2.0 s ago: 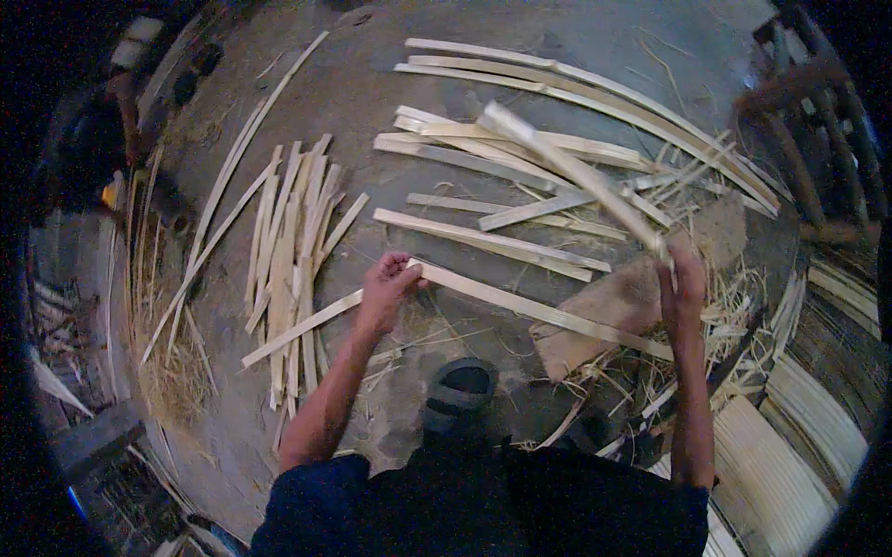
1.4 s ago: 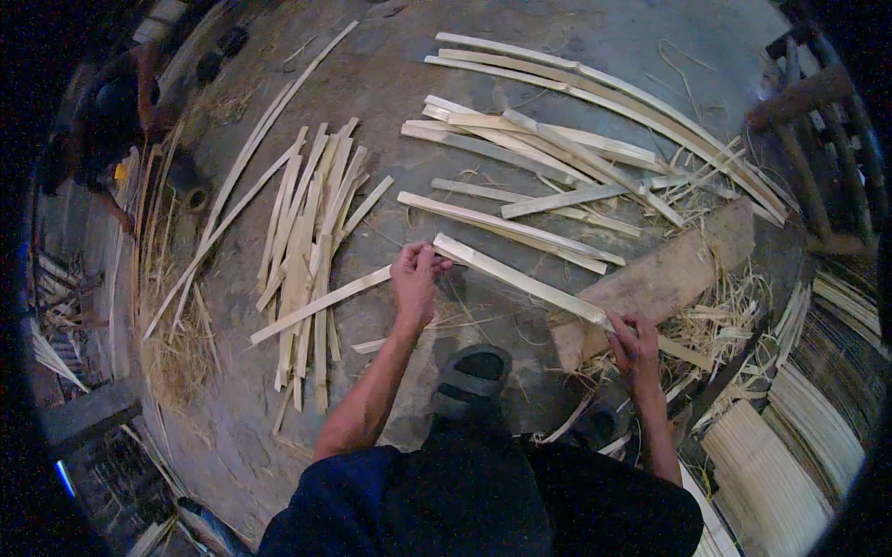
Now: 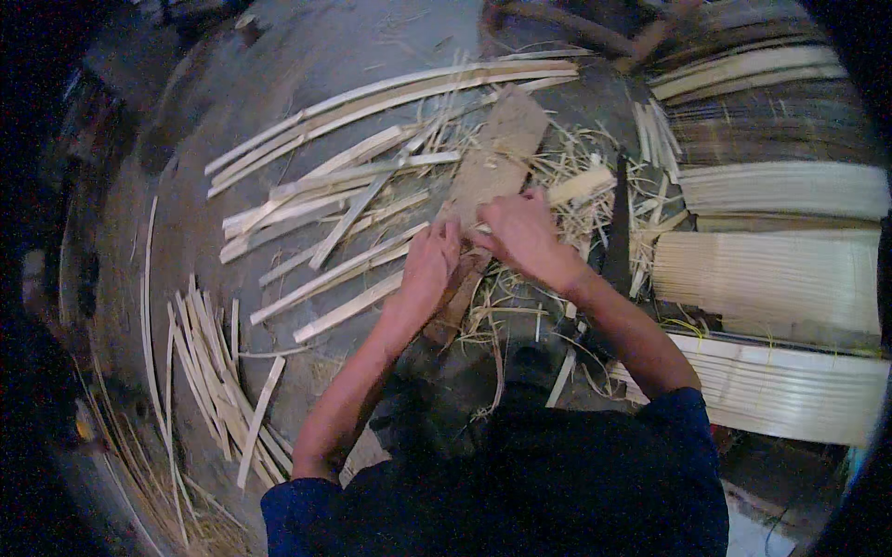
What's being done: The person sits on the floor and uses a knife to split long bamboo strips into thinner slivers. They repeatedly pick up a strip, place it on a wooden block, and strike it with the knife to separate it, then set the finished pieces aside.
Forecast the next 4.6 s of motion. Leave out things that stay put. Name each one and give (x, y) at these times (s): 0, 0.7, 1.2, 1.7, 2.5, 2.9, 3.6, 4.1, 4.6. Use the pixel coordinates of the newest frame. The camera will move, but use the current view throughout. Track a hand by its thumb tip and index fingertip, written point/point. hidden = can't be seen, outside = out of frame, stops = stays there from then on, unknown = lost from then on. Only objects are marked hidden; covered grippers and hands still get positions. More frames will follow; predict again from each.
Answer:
hand saw with wooden handle: (617, 251) (630, 250) (638, 268) (551, 261) (505, 257) (499, 243) (568, 241) (588, 178) (588, 178)
medium bamboo strip: (453, 253) (425, 226) (427, 223) (435, 219) (441, 228) (442, 229) (389, 264) (317, 173) (262, 253)
small bamboo offcut: hidden hidden hidden hidden hidden hidden (523, 174) (523, 174) (564, 108)
left hand: (462, 253)/(454, 227) (451, 245)/(421, 239) (461, 221)/(442, 216) (451, 207)/(444, 216) (452, 209)/(447, 225) (446, 207)/(439, 221) (450, 209)/(445, 224) (446, 15)/(416, 50) (374, 198)/(354, 218)
right hand: (475, 240)/(491, 229) (588, 331)/(597, 310) (631, 343)/(646, 323) (584, 334)/(592, 298) (552, 341)/(552, 308) (541, 322)/(544, 289) (609, 311)/(614, 281) (547, 212)/(554, 191) (556, 147)/(566, 133)

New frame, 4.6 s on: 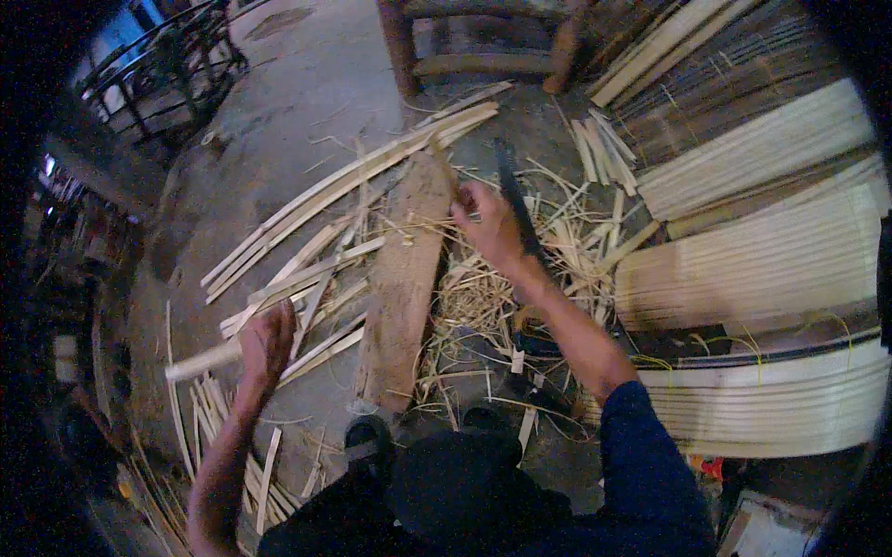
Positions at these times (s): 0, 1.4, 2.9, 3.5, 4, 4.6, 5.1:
medium bamboo strip: (230, 351) (294, 361) (291, 357) (292, 357) (315, 353) (320, 354) (314, 383)
long bamboo strip: (341, 185) (263, 222) (309, 345) (311, 341) (339, 330) (343, 329) (360, 316)
left hand: (287, 305)/(282, 320) (238, 278)/(235, 284) (245, 385)/(246, 380) (245, 382)/(248, 380) (252, 384)/(252, 383) (255, 385)/(255, 385) (263, 386)/(263, 386)
right hand: (459, 208)/(469, 189) (428, 324)/(422, 310) (364, 331)/(344, 316) (353, 329)/(338, 318) (377, 312)/(375, 309) (382, 316)/(392, 304) (388, 316)/(404, 308)

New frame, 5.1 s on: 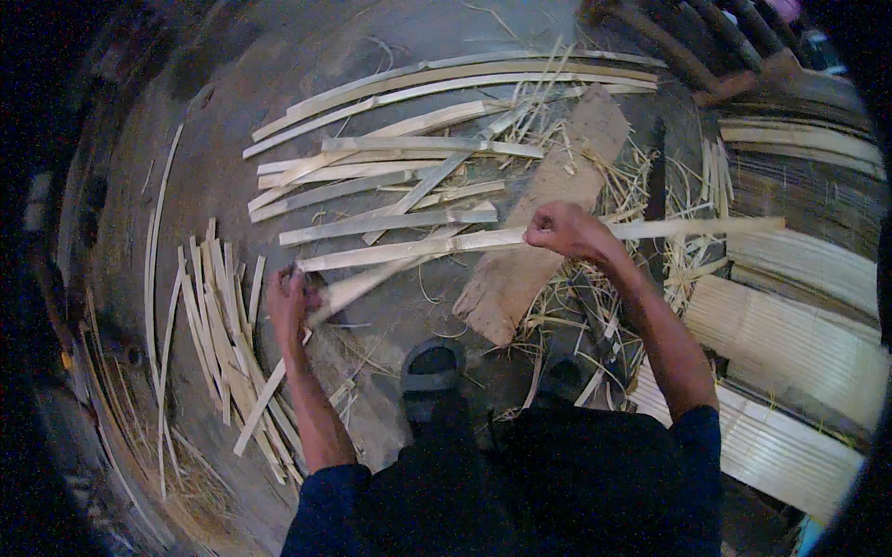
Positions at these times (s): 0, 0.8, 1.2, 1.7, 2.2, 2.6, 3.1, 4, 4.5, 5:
hand saw with wooden handle: (655, 206) (655, 206) (656, 231) (641, 234) (744, 296) (623, 251) (583, 278) (586, 299) (612, 265) (668, 279)
long bamboo strip: (537, 235) (587, 205) (534, 131) (584, 160) (597, 168) (601, 175) (600, 173) (590, 173) (459, 237) (476, 215)
left hand: (299, 271)/(294, 270) (510, 228)/(497, 212) (502, 190)/(478, 184) (538, 205)/(511, 197) (535, 198)/(525, 197) (540, 186)/(525, 196) (531, 176)/(512, 194) (523, 180)/(509, 194) (536, 180)/(522, 187) (583, 179)/(582, 168)
right hand: (532, 239)/(542, 234) (522, 221)/(533, 202) (632, 321)/(640, 305) (620, 326)/(636, 303) (678, 404)/(681, 394) (651, 355)/(655, 330) (608, 380)/(621, 349) (611, 380)/(619, 349) (650, 348)/(653, 315) (643, 352)/(661, 335)

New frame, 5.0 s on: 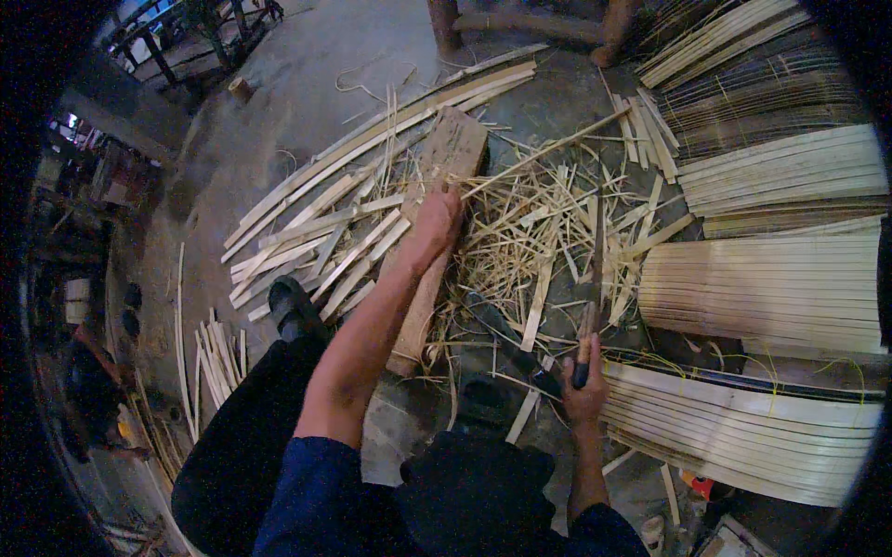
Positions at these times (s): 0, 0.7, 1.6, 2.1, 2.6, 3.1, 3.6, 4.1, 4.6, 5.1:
hand saw with wooden handle: (596, 272) (551, 251) (551, 251) (551, 251) (551, 251) (551, 251) (551, 251) (551, 251) (588, 270) (601, 259)
long bamboo strip: (365, 267) (317, 297) (337, 327) (353, 324) (366, 318) (351, 318) hidden hidden hidden hidden
medium bamboo strip: (544, 150) (356, 310) (321, 330) (340, 321) (354, 312) (352, 310) (359, 276) (367, 258) (387, 248) (387, 255)
left hand: (460, 204)/(458, 193) (272, 349)/(273, 339) (279, 350)/(284, 342) (283, 349)/(287, 347) (287, 351)/(291, 350) (285, 355)/(286, 356) (398, 269)/(385, 252) (376, 274)/(361, 278) (395, 266)/(377, 266) (396, 256)/(393, 254)
right hand: (568, 362)/(596, 338) (359, 259)/(360, 246) (375, 325)/(360, 308) (402, 294)/(397, 275) (427, 289)/(426, 275) (423, 274)/(438, 263) (383, 255)/(387, 228) (528, 308)/(534, 293) (556, 383)/(557, 340) (584, 397)/(598, 360)

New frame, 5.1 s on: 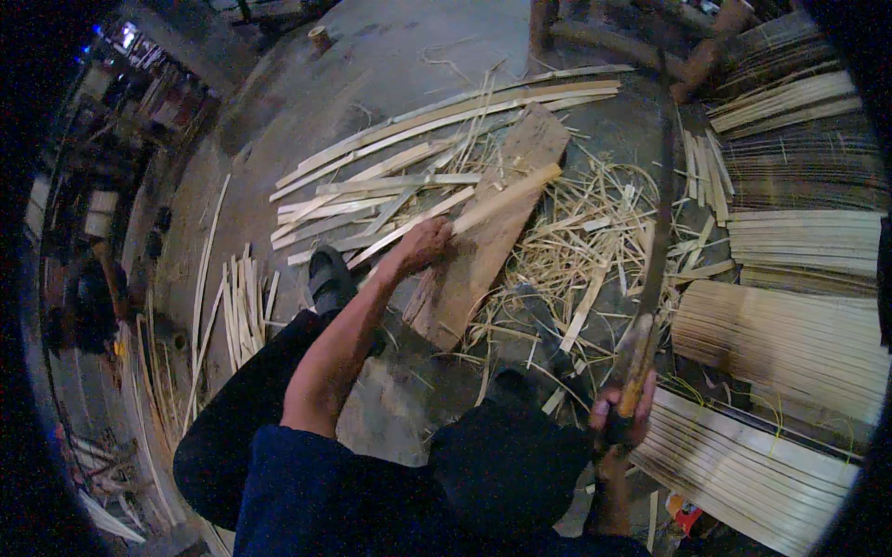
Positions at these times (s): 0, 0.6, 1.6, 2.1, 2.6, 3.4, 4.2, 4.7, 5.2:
hand saw with wooden handle: (655, 272) (465, 275) (469, 295) (492, 320) (487, 308) (604, 222) (595, 215) stops
medium bamboo strip: (453, 228) (452, 227) (454, 239) (459, 236) (459, 236) (366, 262) (347, 251) (369, 267) (369, 267)
small bamboo offcut: hidden hidden hidden hidden hidden (514, 204) (727, 150) hidden hidden
left hand: (451, 232)/(447, 230) (430, 217)/(431, 235) (436, 227)/(436, 246) (435, 225)/(438, 244) (435, 225)/(436, 241) (397, 204)/(400, 222) (413, 212)/(399, 226) (372, 93)/(360, 93) (356, 168)/(350, 155)
right hand: (618, 398)/(632, 366) (500, 370)/(511, 332) (504, 369)/(509, 337) (514, 395)/(518, 365) (512, 408)/(515, 378) (563, 294)/(583, 267) (706, 177)/(728, 163) (560, 248)/(566, 231) (478, 282)/(482, 272)

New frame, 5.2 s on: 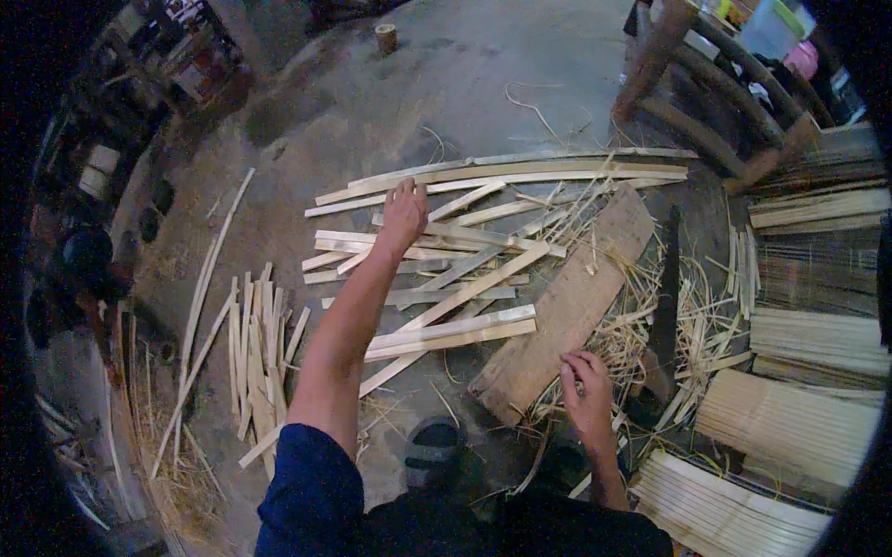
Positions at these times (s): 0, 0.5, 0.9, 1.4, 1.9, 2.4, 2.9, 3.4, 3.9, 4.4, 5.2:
hand saw with wooden handle: (666, 306) (666, 306) (666, 306) (666, 306) (666, 306) (666, 306) (666, 306) (666, 306) (666, 306) (666, 306) (651, 316)
medium bamboo strip: (449, 329) (449, 329) (424, 347) (499, 356) (392, 326) (378, 331) (410, 331) (411, 332) (416, 330) (394, 324) (394, 324)
long bamboo strip: (502, 170) (477, 175) (552, 217) (509, 327) (481, 327) (479, 330) (506, 328) (522, 325) (533, 326) (578, 309) (610, 191)
left hand: (423, 205)/(418, 188) (399, 200)/(398, 195) (379, 276)/(377, 275) (360, 310)/(349, 291) (303, 339)/(299, 330) (304, 337)/(302, 330) (308, 335)/(304, 329) (308, 338)/(306, 331) (311, 335)/(307, 328) (503, 334)/(500, 295) (503, 283)/(485, 276)
right hand: (567, 370)/(568, 359) (509, 351)/(510, 337) (472, 350)/(475, 333) (585, 396)/(583, 375) (478, 338)/(465, 316) (451, 337)/(438, 318) (495, 307)/(496, 294) (506, 325)/(511, 314) (513, 330)/(525, 320) (537, 313)/(546, 301) (624, 416)/(633, 399)

